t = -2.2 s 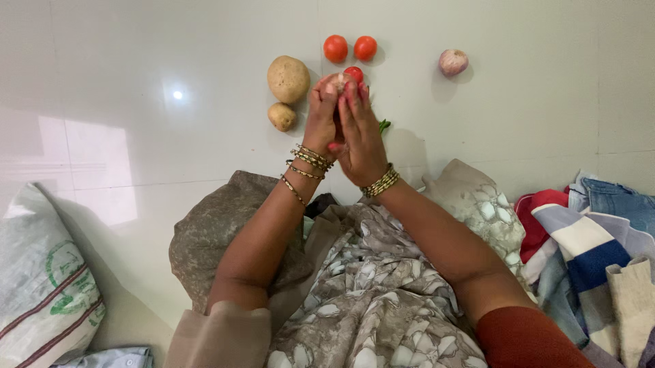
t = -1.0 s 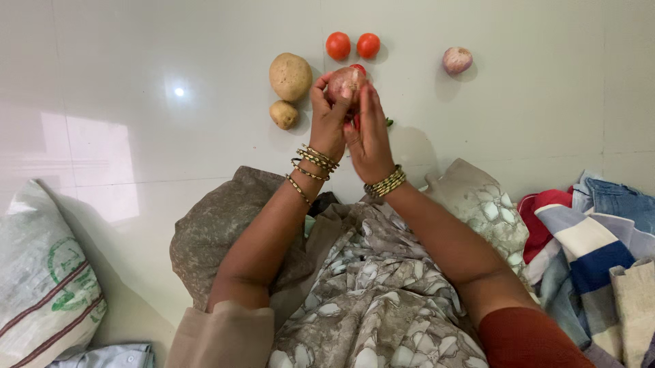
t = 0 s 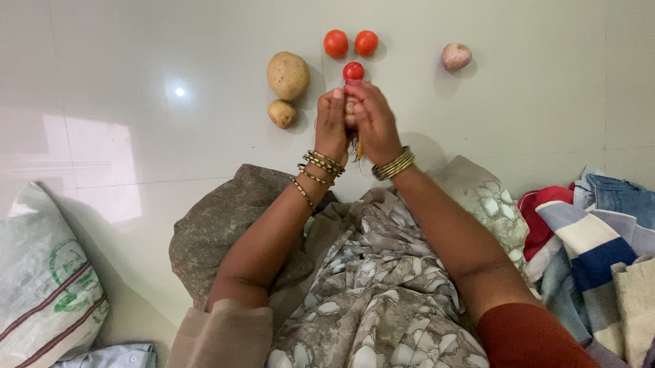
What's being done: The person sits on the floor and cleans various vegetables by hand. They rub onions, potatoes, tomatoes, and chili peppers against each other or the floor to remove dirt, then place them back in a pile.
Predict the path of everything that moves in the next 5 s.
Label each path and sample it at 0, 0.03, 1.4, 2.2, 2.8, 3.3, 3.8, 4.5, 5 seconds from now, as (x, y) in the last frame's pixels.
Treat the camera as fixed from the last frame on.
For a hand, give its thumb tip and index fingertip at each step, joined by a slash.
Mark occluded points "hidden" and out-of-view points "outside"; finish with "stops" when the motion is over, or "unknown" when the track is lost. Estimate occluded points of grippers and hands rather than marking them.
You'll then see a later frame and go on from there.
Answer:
large red onion: (351, 108) (348, 108) (333, 87) (357, 102) (343, 85) (377, 113) (344, 90) (379, 111) (346, 94)
left hand: (335, 93)/(345, 97) (331, 90)/(344, 97) (326, 86)/(325, 71) (356, 101)/(349, 88) (336, 85)/(334, 70) (376, 119)/(380, 92) (332, 84)/(339, 76) (375, 112)/(380, 93) (337, 90)/(340, 81)
right hand: (357, 102)/(349, 85) (351, 108)/(346, 87) (337, 128)/(339, 90) (368, 97)/(365, 81) (338, 130)/(354, 89) (404, 79)/(384, 61) (341, 122)/(358, 78) (403, 78)/(384, 64) (353, 114)/(358, 81)

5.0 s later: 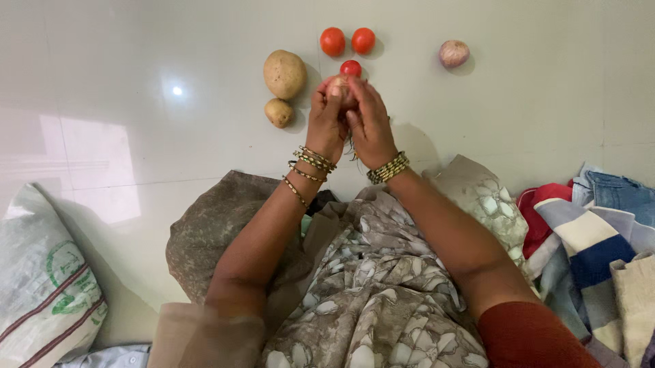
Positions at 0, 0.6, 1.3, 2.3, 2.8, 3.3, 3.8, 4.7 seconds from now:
large red onion: (342, 93) (358, 105) (326, 82) (327, 80) (365, 105) (346, 88) (350, 91) (341, 81)
left hand: (333, 89)/(336, 79) (355, 103)/(357, 86) (315, 82)/(319, 69) (315, 76)/(319, 62) (366, 111)/(363, 86) (346, 94)/(337, 71) (343, 92)/(346, 72) (330, 79)/(332, 58)
right hand: (349, 113)/(353, 79) (366, 99)/(359, 86) (328, 137)/(336, 101) (321, 143)/(329, 97) (382, 81)/(361, 81) (349, 110)/(368, 74) (347, 126)/(366, 75) (336, 127)/(342, 89)

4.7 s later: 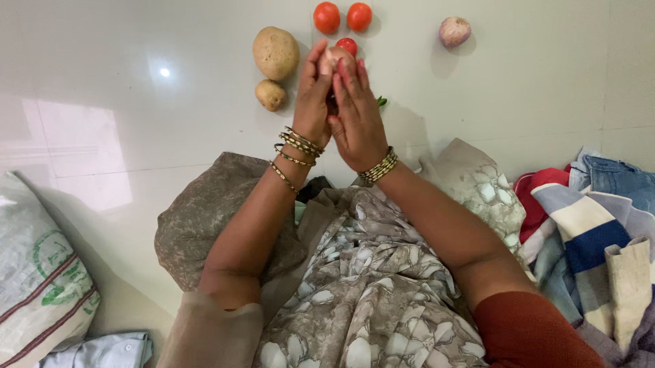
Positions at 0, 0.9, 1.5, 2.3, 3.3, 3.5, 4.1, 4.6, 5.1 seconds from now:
large red onion: (336, 64) (339, 70) (353, 101) (332, 75) (331, 75) (335, 79) (357, 94) (338, 90) (357, 94)
left hand: (325, 63)/(327, 41) (331, 79)/(324, 52) (342, 80)/(363, 80) (307, 66)/(325, 56) (315, 69)/(323, 63) (324, 68)/(330, 60) (351, 83)/(351, 73) (330, 73)/(341, 61) (365, 96)/(347, 81)
right hand: (331, 114)/(337, 73) (338, 108)/(360, 65) (358, 90)/(354, 62) (334, 116)/(325, 87) (334, 112)/(333, 77) (336, 110)/(341, 72) (369, 74)/(352, 65) (345, 100)/(346, 63) (373, 73)/(354, 74)

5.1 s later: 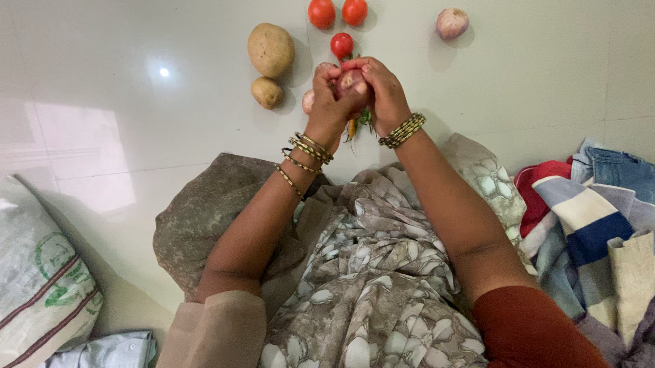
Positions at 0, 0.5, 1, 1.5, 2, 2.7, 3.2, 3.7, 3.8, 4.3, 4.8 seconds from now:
large red onion: (353, 88) (324, 70) (361, 98) (327, 74) (345, 93) (338, 82) (352, 98) (332, 79) (326, 69) (350, 95) (343, 88)
left hand: (361, 89)/(343, 74) (304, 60)/(317, 54) (362, 91)/(355, 81) (307, 62)/(318, 56) (337, 76)/(348, 69) (322, 68)/(330, 70) (345, 81)/(351, 66) (320, 64)/(330, 58) (307, 59)/(322, 56) (336, 74)/(350, 68) (333, 67)/(335, 58)
right hand: (369, 66)/(350, 67) (326, 104)/(326, 69) (371, 71)/(350, 72) (327, 107)/(320, 76) (350, 76)/(340, 57) (350, 80)/(346, 57) (361, 69)/(348, 52) (333, 92)/(334, 56) (325, 106)/(320, 70) (361, 67)/(345, 54) (353, 73)/(345, 54)

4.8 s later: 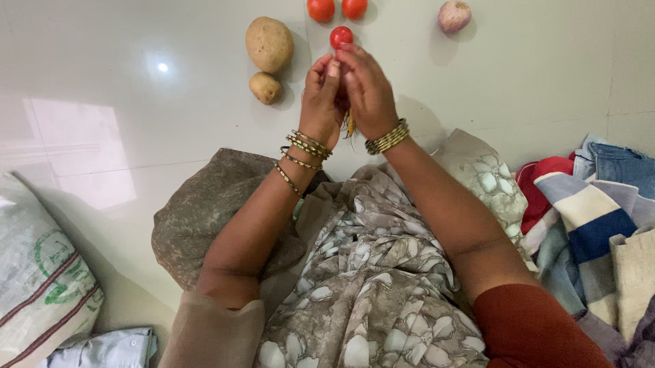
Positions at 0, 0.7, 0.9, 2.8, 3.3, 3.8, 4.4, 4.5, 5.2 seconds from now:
large red onion: (341, 87) (345, 97) (355, 95) hidden hidden hidden (344, 73) stops
bunch of red and green chilies: (350, 123) (350, 123) (350, 123) (340, 82) (347, 78) (366, 73) (383, 72) stops
left hand: (330, 66)/(333, 56) (328, 72)/(344, 70) (344, 75)/(347, 71) unknown
right hand: (350, 72)/(342, 53) (354, 66)/(339, 53) (365, 58)/(339, 68) (356, 112)/(349, 97) (372, 100)/(365, 82) (392, 95)/(393, 68) (378, 70)/(381, 44) (397, 53)/(401, 26) (447, 39)/(459, 15)

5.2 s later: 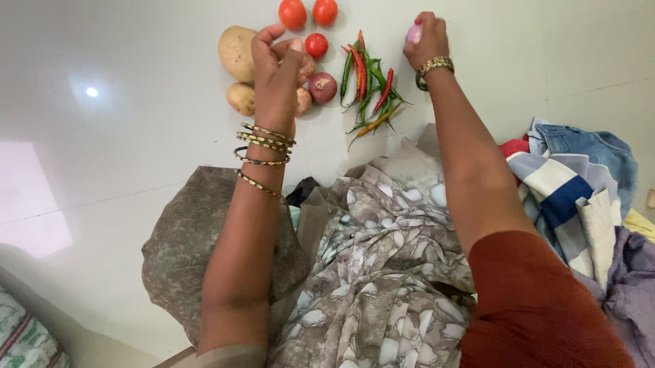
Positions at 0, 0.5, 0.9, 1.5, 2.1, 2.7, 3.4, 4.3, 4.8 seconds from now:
pale pink onion: (418, 36) (341, 72) (297, 63) (328, 86) (300, 66) (328, 90) (297, 71) (282, 72) (339, 92)
left hand: (298, 46)/(285, 29) (332, 74)/(322, 55) (273, 59)/(296, 52) (307, 73)/(326, 65) (264, 59)/(303, 48) (310, 75)/(323, 63) (270, 57)/(299, 56) (263, 65)/(278, 62) (339, 97)/(328, 75)
right hand: (411, 45)/(419, 22) (345, 83)/(345, 49) (298, 122)/(299, 67) (331, 88)/(333, 27) (291, 133)/(291, 75) (341, 70)/(320, 40) (299, 127)/(308, 66) (291, 125)/(294, 69) (341, 54)/(322, 48)

